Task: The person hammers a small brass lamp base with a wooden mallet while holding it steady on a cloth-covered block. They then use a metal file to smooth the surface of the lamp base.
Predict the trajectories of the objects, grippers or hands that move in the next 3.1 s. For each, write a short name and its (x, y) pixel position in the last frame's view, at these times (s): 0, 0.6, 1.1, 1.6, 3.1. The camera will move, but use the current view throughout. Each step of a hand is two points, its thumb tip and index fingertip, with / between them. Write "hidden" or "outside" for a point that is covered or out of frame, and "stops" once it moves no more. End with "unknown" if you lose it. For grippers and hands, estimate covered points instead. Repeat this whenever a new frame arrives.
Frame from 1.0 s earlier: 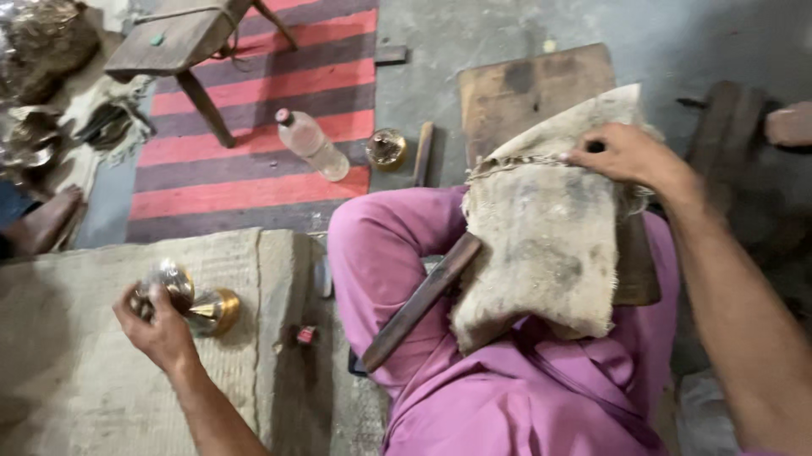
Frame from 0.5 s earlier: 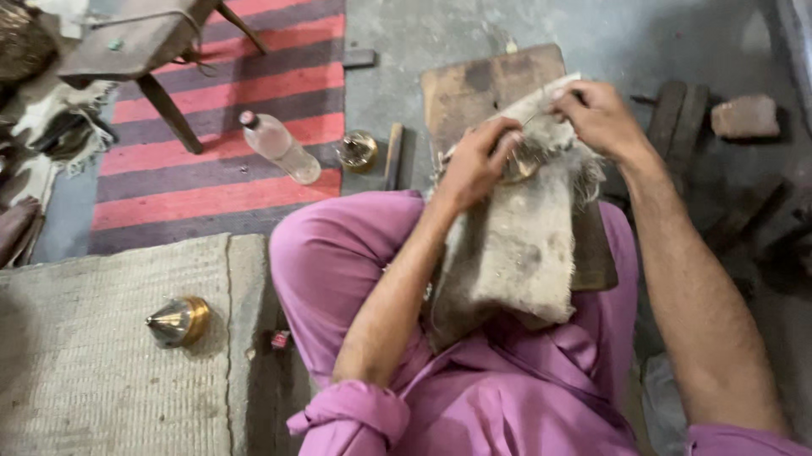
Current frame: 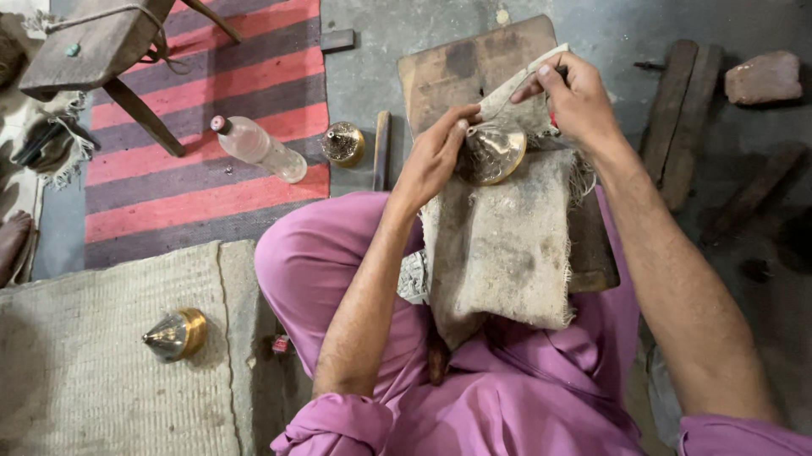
conical brass lamp base: (492, 152) (492, 157) (499, 152) (505, 153) (435, 118)
dark wooden mallet stick: (436, 355) (436, 355) (436, 355) (436, 355) (333, 244)
small dark punch tool with red band: (556, 99) (550, 104) (572, 119) (608, 149) (451, 97)
left hand: (463, 123)/(475, 107) (440, 134)/(447, 126) (499, 181)/(481, 112) (518, 103)/(507, 87) (328, 246)/(323, 209)
right hand: (536, 66)/(525, 79) (522, 101)/(521, 115) (553, 115)/(558, 114) (611, 150)/(604, 137) (445, 106)/(446, 88)

